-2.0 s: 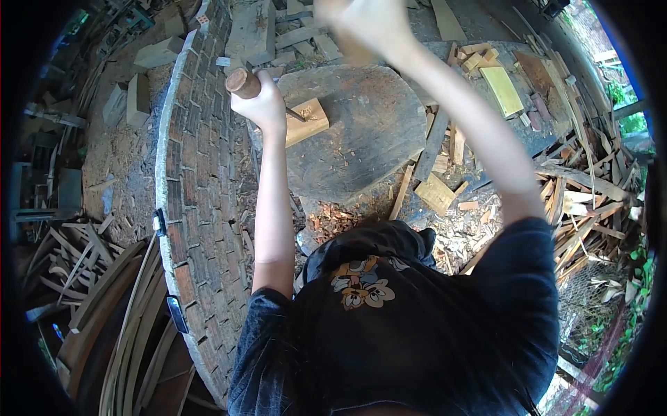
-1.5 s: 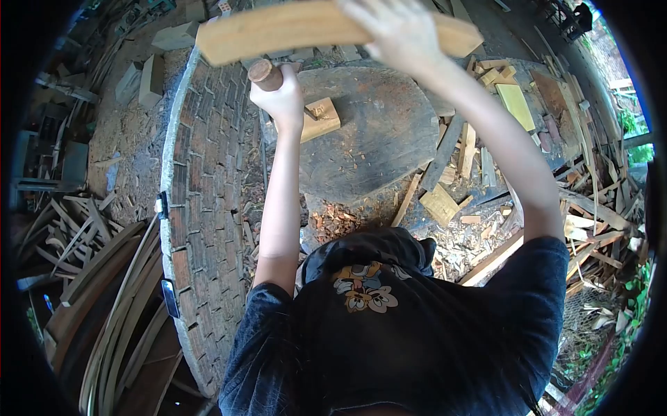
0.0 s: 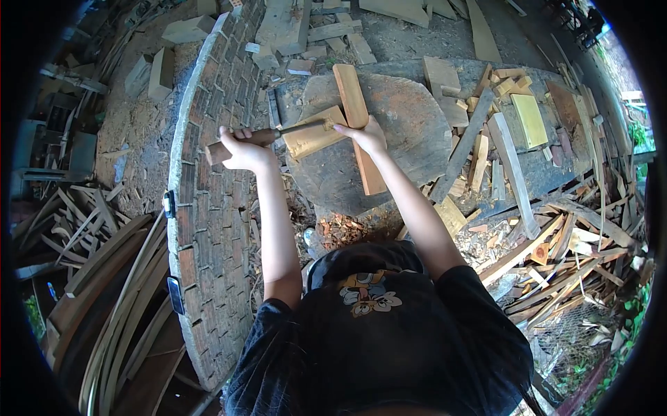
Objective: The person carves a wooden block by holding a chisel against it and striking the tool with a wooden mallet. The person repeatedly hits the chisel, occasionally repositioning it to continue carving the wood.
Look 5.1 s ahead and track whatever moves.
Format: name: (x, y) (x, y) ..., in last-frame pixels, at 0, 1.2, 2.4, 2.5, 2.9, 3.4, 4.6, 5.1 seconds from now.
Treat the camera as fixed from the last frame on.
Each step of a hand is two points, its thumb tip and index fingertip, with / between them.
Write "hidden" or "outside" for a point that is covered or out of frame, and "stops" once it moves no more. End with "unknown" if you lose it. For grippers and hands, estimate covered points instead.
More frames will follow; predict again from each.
chisel with round wooden handle: (265, 137) (276, 128) (280, 126) (268, 130) (274, 122) (271, 104) (277, 110) (280, 106)
long wooden bar used as a mallet: (361, 129) (360, 130) (358, 129) (357, 126) (384, 32) (317, 18) (336, 49) outside
left hand: (222, 130)/(228, 135) (245, 106)/(247, 118) (251, 103)/(252, 115) (245, 110)/(251, 120) (250, 101)/(254, 109) (271, 80)/(273, 85) (274, 81)/(277, 89) (285, 84)/(281, 80)
right hand: (335, 127)/(358, 119) (335, 130)/(355, 120) (335, 132)/(353, 122) (337, 131)/(337, 115) (366, 52)/(379, 17) (342, 34)/(327, 3) (358, 24)/(339, 8) outside

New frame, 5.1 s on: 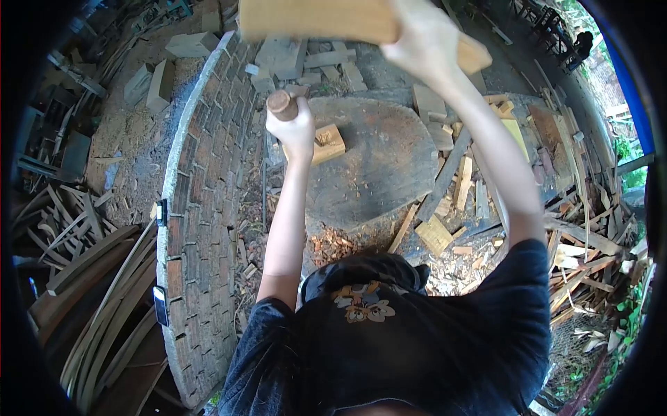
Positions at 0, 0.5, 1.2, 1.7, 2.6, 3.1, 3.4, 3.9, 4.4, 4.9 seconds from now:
chisel with round wooden handle: (291, 115) (292, 115) (289, 113) (292, 112) (297, 110) (269, 125) (266, 151) (271, 157) (272, 155) (284, 139)
long wooden bar used as a mallet: (370, 21) outside (430, 4) outside (433, 10) (364, 95) (350, 129) (359, 149) (356, 164) (357, 167)
small carved wooden block: (321, 146) (321, 146) (321, 146) (321, 146) (321, 146) (321, 146) (312, 149) (318, 158) (319, 161) (326, 154)
left hand: (298, 96)/(294, 93) (295, 91)/(293, 92) (290, 91)/(287, 93) (294, 89)/(290, 88) (307, 90)/(299, 86) (264, 103)/(265, 107) (240, 134)/(245, 144) (226, 142)/(235, 152) (290, 136)/(285, 147) (302, 119)/(295, 130)
right hand: (386, 22)/(389, 4) (405, 11)/outside (406, 21)/outside outside outside (352, 108)/(361, 81) (329, 129)/(343, 118) (343, 155)/(345, 139) (347, 163)/(345, 149) (345, 174)/(349, 152)

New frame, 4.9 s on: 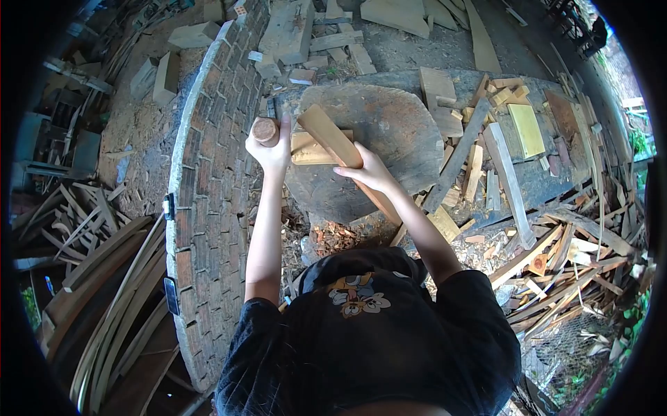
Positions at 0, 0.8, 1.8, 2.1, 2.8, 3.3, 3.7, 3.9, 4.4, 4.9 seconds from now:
chisel with round wooden handle: (269, 138) (304, 115) (312, 107) (308, 101) (310, 102) (333, 93) (343, 84) (326, 85) (310, 91) (306, 87)
long wooden bar used as a mallet: (351, 161) (443, 190) (445, 190) (479, 138) (385, 10) (452, 10) (509, 31) (404, 45) (417, 19) (465, 50)
small carved wooden block: (319, 149) (336, 132) stops
left hand: (287, 116)/(280, 128) (301, 88)/(297, 97) (311, 83)/(308, 89) (314, 77)/(314, 86) (322, 81)/(317, 84) (347, 76)/(341, 75) (358, 73)/(351, 70) (345, 69)/(340, 72) (323, 65)/(318, 69) (318, 66)/(316, 72)
right hand: (337, 170)/(344, 145) (443, 179)/(441, 175) (444, 177)/(442, 177) (465, 145)/(478, 135) (405, 21)/outside outside unknown

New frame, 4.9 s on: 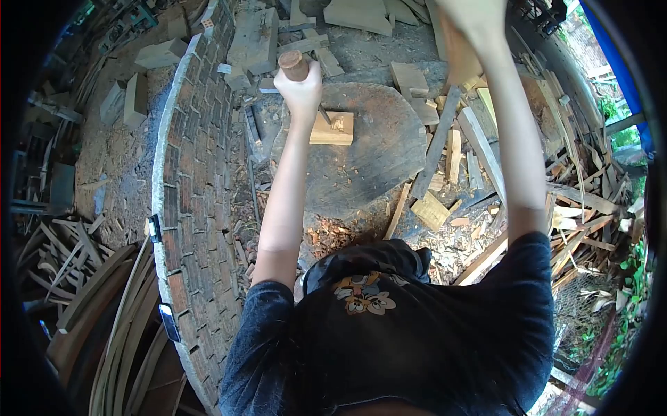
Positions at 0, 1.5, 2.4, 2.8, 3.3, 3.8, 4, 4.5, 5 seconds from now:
chisel with round wooden handle: (301, 82) (301, 70) (292, 72) (290, 73) (285, 82) (301, 74) (307, 73) (304, 75) (307, 98)
long wooden bar used as a mallet: (462, 36) outside outside (419, 27) (358, 84) outside outside (370, 35) (361, 57)
left hand: (312, 61)/(310, 66) (313, 48)/(311, 56) (299, 53)/(298, 56) (291, 52)/(292, 57) (286, 60)/(290, 64) (309, 53)/(306, 61) (319, 53)/(315, 59) (313, 50)/(309, 48) (301, 53)/(297, 56)
right hand: outside outside outside (389, 33)/(417, 16) (359, 102)/(380, 93) outside outside (408, 27)/outside (394, 53)/(371, 27)

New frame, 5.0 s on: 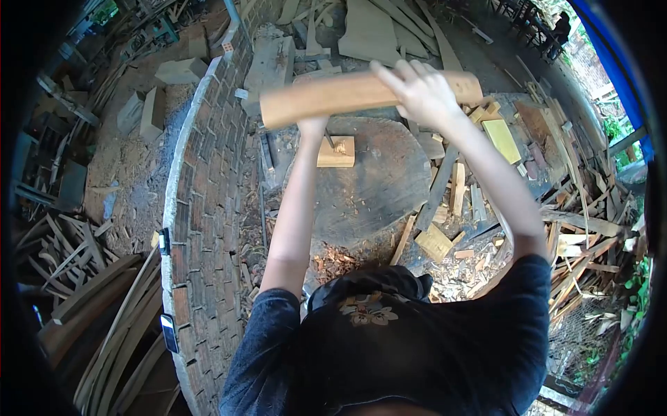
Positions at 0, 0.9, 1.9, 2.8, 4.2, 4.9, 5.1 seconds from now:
chisel with round wooden handle: (320, 127) (285, 131) (309, 116) (310, 107) (314, 102) stops
long wooden bar used as a mallet: (370, 92) (369, 148) (373, 149) (379, 135) (361, 79) (415, 75) (414, 82)
left hand: (316, 84)/(312, 87) (253, 109)/(257, 119) (297, 90)/(296, 101) (306, 82)/(308, 87) (325, 81)/(320, 80) (321, 82)/(318, 85) (325, 83)/(322, 86)
right hand: (399, 88)/(379, 63) (349, 146)/(356, 157) (361, 146)/(360, 151) (372, 136)/(375, 136) (379, 96)/(383, 74) (388, 75)/(396, 60) (382, 91)/(399, 76)

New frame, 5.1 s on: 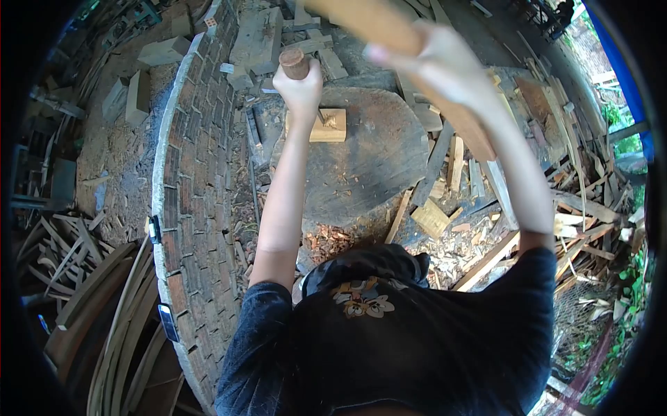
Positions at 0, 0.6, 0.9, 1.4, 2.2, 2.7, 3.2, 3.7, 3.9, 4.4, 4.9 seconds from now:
chisel with round wooden handle: (300, 80) (307, 76) (298, 79) (268, 111) (291, 93) (304, 86) (303, 80) (299, 92) (281, 85) (293, 83) (295, 84)
long wooden bar used as a mallet: (417, 57) (431, 63) (424, 81) (354, 123) (357, 126) (357, 125) (390, 71) (367, 46) outside outside (373, 29)
left hand: (311, 58)/(308, 62) (321, 55)/(315, 58) (307, 59)/(304, 63) (241, 92)/(245, 97) (279, 69)/(278, 76) (302, 62)/(302, 68) (308, 61)/(310, 67) (300, 56)/(297, 62) (289, 62)/(287, 67) (301, 62)/(298, 70) (304, 61)/(300, 69)
right hand: (379, 67)/(398, 50) (412, 66)/(413, 47) (394, 87)/(406, 72) (334, 127)/(352, 129) (337, 123)/(352, 131) (337, 124)/(353, 130) (370, 77)/(384, 71) (400, 29)/(383, 9) outside outside (397, 29)/(386, 6)

